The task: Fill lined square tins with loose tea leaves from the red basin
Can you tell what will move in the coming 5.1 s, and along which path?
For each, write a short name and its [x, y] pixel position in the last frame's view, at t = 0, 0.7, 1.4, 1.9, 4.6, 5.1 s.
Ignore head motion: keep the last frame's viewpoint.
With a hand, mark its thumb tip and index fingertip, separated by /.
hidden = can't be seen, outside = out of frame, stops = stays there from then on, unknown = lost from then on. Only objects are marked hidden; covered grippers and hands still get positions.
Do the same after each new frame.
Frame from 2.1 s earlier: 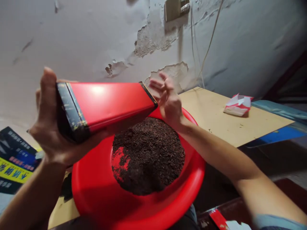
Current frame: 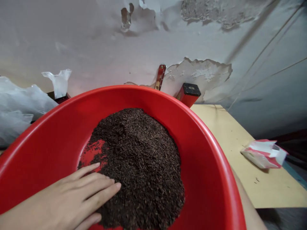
open red tin with plastic liner: hidden outside outside outside [88, 154] [89, 151]

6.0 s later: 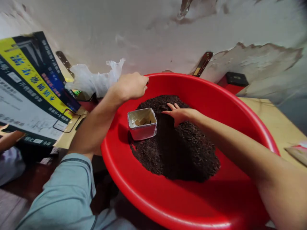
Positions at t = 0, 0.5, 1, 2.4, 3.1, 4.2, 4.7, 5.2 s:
left hand: [143, 90]/[143, 89] [145, 111]/[148, 112] [150, 108]/[148, 112] [143, 106]/[144, 108] [146, 108]/[147, 107] unknown
right hand: [176, 127]/[162, 112] [173, 126]/[166, 117] [173, 120]/[167, 114] [137, 116]/[134, 118] [186, 143]/[173, 127] [182, 130]/[192, 123] [177, 125]/[165, 112] [149, 117]/[135, 109]

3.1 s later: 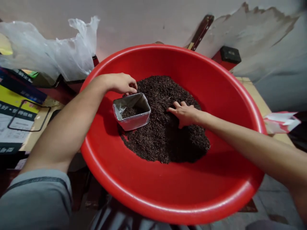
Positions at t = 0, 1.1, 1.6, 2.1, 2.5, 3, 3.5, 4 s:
right hand: [179, 128]/[165, 112] [175, 115]/[186, 107] [172, 111]/[159, 97] [140, 105]/[122, 96] [136, 99]/[120, 98] [134, 97]/[132, 93] [156, 123]/[153, 110] [160, 128]/[151, 109]

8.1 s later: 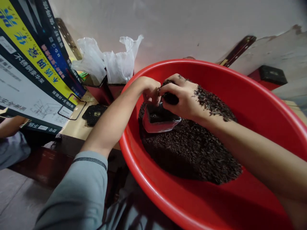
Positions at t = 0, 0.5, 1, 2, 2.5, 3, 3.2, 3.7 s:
right hand: [161, 101]/[156, 95] [163, 111]/[162, 112] [190, 107]/[190, 95] [166, 106]/[159, 102] [166, 106]/[162, 106] [199, 127]/[192, 108] [200, 125]/[191, 111] [188, 112]/[176, 97]

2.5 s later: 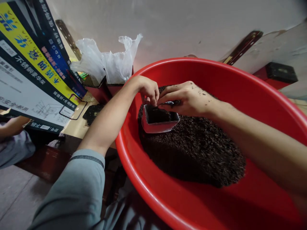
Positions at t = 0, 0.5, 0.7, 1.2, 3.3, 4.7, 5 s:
left hand: [155, 108]/[157, 107] [157, 108]/[156, 106] [156, 109]/[155, 107] [155, 108]/[156, 107] [149, 113]/[151, 113] [163, 113]/[162, 118] [164, 116]/[164, 121]
right hand: [163, 107]/[159, 106] [200, 127]/[192, 108] [200, 126]/[192, 111] [187, 113]/[175, 98] [204, 131]/[198, 117] [205, 135]/[198, 117] [209, 139]/[202, 118]

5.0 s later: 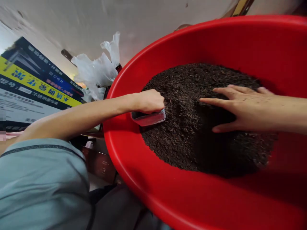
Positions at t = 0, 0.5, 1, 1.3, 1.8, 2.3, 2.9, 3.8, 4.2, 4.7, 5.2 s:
left hand: [154, 107]/[156, 113] [148, 94]/[152, 95] [145, 99]/[146, 98] [145, 98]/[147, 98] [144, 98]/[149, 99] [145, 99]/[146, 99] [144, 100]/[147, 100] [144, 100]/[148, 99] [143, 100]/[147, 100] [144, 101]/[144, 100] [143, 102]/[143, 99]
right hand: [208, 123]/[200, 100] [217, 122]/[203, 107] [177, 107]/[171, 101] [149, 105]/[139, 101] [142, 108]/[136, 105] [189, 127]/[171, 108] [161, 106]/[147, 103] [139, 108]/[150, 103] [133, 111]/[142, 106] [195, 116]/[193, 102] [160, 101]/[161, 96]

